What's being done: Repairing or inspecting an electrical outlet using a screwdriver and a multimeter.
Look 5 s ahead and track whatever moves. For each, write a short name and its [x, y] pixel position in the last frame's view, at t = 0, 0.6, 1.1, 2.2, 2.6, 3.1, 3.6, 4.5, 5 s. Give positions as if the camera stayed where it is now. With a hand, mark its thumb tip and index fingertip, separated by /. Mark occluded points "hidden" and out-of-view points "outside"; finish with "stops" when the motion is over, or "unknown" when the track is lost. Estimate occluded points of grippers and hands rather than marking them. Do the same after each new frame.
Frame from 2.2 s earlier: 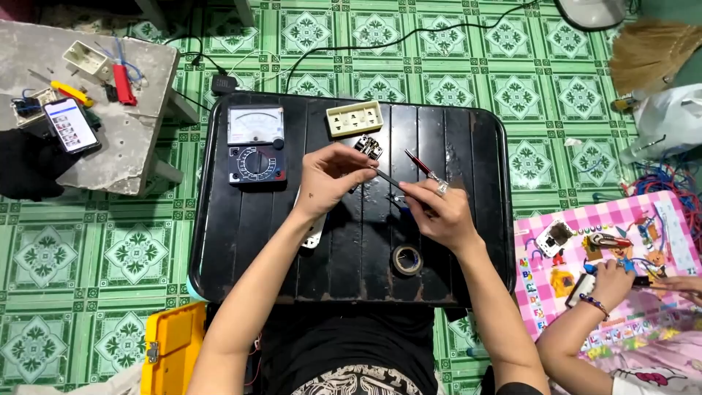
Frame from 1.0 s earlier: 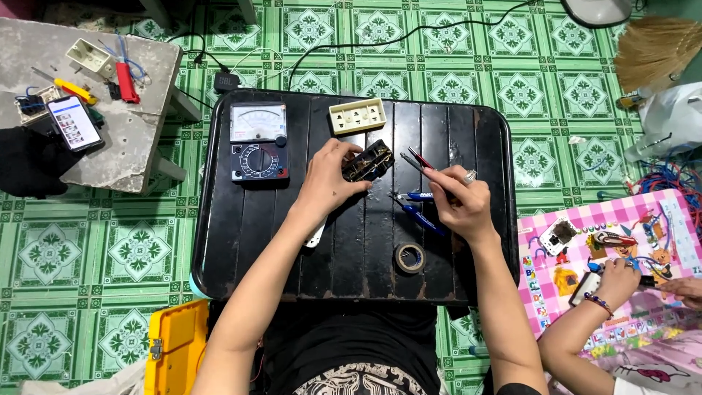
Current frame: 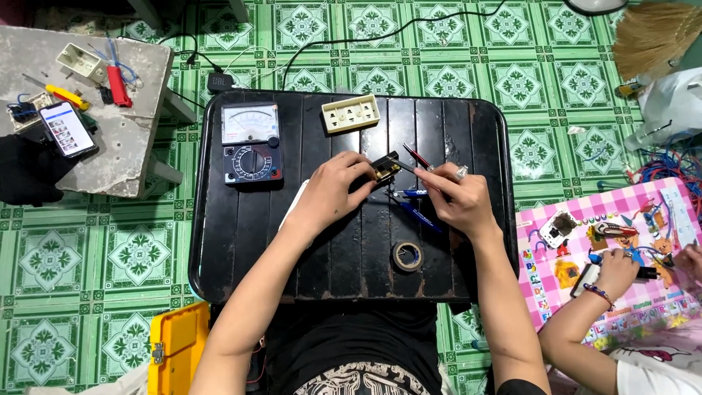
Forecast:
red and yellow screwdriver: [441, 184] [451, 193] [474, 188] [447, 202] [441, 214] [396, 174] [408, 167] [394, 140] [388, 149]
right hand: [427, 178]/[415, 171] [433, 186]/[425, 187] [437, 198]/[419, 194] [402, 207]/[408, 198] [392, 210]/[403, 201] [382, 193]/[390, 185] [376, 188]/[382, 195] [385, 157]/[373, 105] [388, 148]/[384, 130]

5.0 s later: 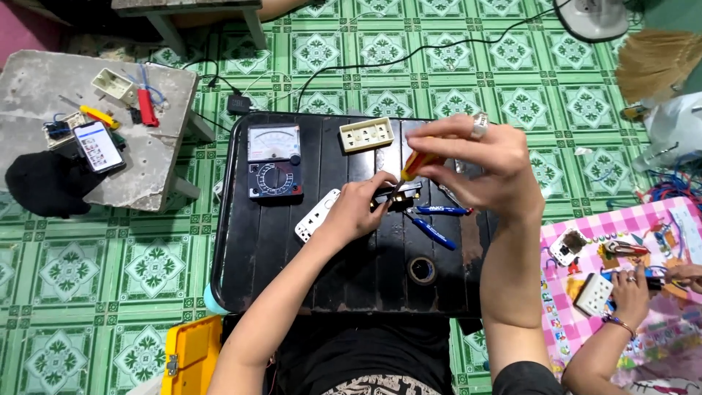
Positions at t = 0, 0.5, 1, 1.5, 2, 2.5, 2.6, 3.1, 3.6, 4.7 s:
red and yellow screwdriver: [414, 165] [435, 161] [422, 174] [421, 177] [421, 177] [425, 172] [420, 176] stops
right hand: [414, 163]/[411, 147] [415, 179]/[417, 160] [413, 174]/[415, 158] [417, 178]/[416, 163] [425, 170]/[411, 161] [422, 173]/[413, 154] [416, 172]/[412, 159] [412, 170]/[407, 159] [421, 178]/[406, 162] [410, 179]/[405, 161]

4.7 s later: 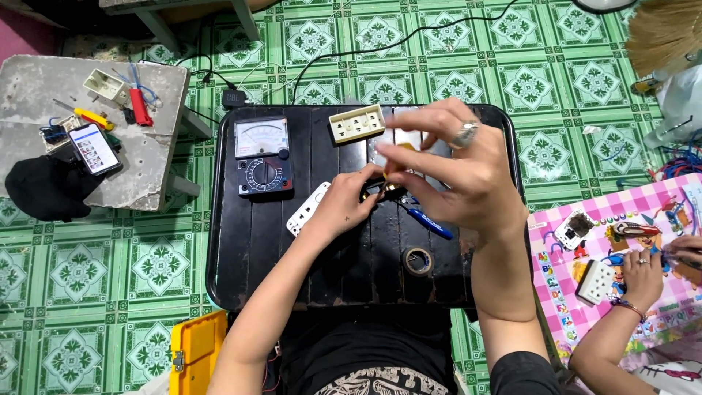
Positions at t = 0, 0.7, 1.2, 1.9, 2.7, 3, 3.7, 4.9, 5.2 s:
right hand: [386, 168]/[380, 150] [388, 159]/[380, 153] [399, 153]/[373, 152] [384, 160]/[386, 146] [393, 166]/[383, 159] [389, 163]/[386, 150] [390, 171]/[391, 152] [397, 162]/[399, 152] [395, 169]/[403, 156]

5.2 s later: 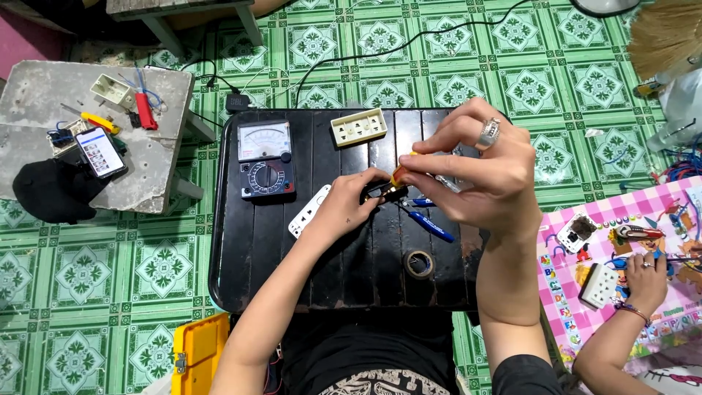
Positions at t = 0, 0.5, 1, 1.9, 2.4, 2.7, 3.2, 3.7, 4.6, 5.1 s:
red and yellow screwdriver: [403, 170] [398, 168] [398, 170] [401, 170] [397, 166] [462, 138] [494, 145] [495, 138] [443, 148] [427, 149]
black outlet base with brass contacts: [385, 192] [384, 192] [386, 192] [385, 192] [385, 192] [381, 178] [377, 179] [379, 181] [387, 185] [387, 185]
cream outlet cover: [359, 127] [359, 127] [359, 127] [359, 127] [359, 127] [359, 127] [359, 127] [359, 127] [372, 131] [367, 129]
left hand: [380, 200]/[389, 181] [381, 198]/[388, 179] [379, 201]/[389, 179] [380, 200]/[388, 179] [378, 199]/[386, 178] [367, 184]/[370, 164] [373, 197]/[368, 174] [370, 199]/[367, 178] [349, 163]/[351, 146] [353, 149]/[352, 123]
right hand: [395, 170]/[402, 157] [400, 161]/[395, 152] [393, 164]/[392, 155] [389, 173]/[394, 155] [396, 161]/[388, 145] [508, 104]/[518, 80] [558, 125]/[549, 127] [556, 129]/[558, 127] [463, 135]/[467, 131] [440, 144]/[448, 139]

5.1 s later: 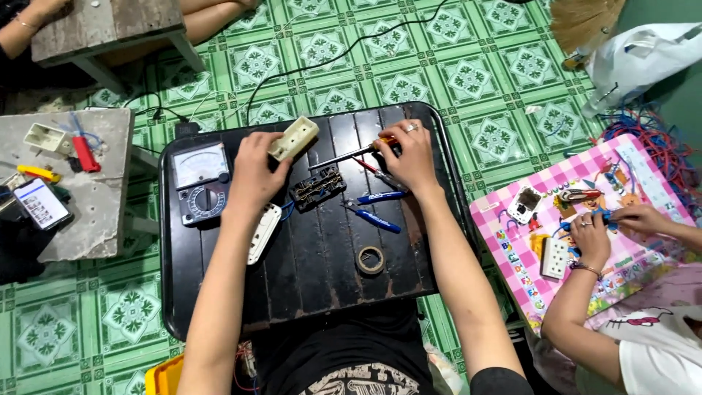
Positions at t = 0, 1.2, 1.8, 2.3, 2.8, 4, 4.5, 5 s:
red and yellow screwdriver: [364, 150] [378, 146] stops
cream outlet cover: [293, 140] [313, 188] [313, 183] [314, 180] [324, 183] [313, 192] stops
left hand: [290, 161]/[283, 137] [309, 209]/[306, 175] unknown
right hand: [375, 143]/[381, 138] [333, 192]/[331, 161] unknown

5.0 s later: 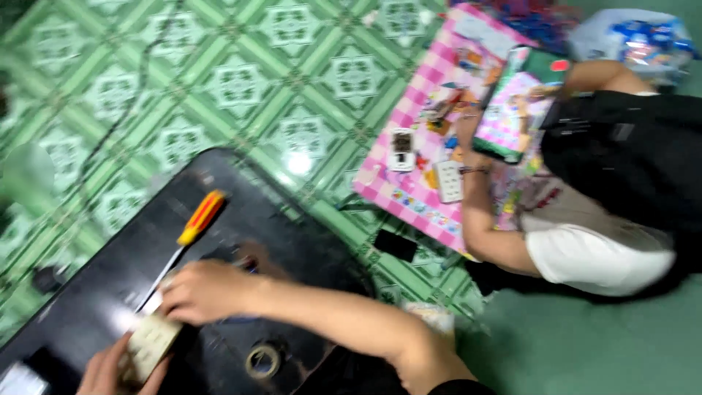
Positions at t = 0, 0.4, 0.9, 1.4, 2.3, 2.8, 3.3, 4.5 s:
black outlet base with brass contacts: hidden hidden hidden [157, 362] [126, 381] [121, 394] [125, 391] hidden
cream outlet cover: [150, 343] [144, 347] [143, 353] [144, 351] outside outside outside [149, 353]
left hand: [167, 355]/[129, 335] [166, 358]/[127, 335] [166, 359]/[123, 341] [172, 355]/[129, 335] outside outside outside/[90, 380] [177, 357]/[134, 336]
right hand: [165, 317]/[160, 317] [177, 342]/[125, 320] [165, 349]/[119, 333] [159, 352]/[117, 340] [155, 386]/[111, 353] outside/[105, 377] outside/[104, 362] [154, 378]/[107, 352]

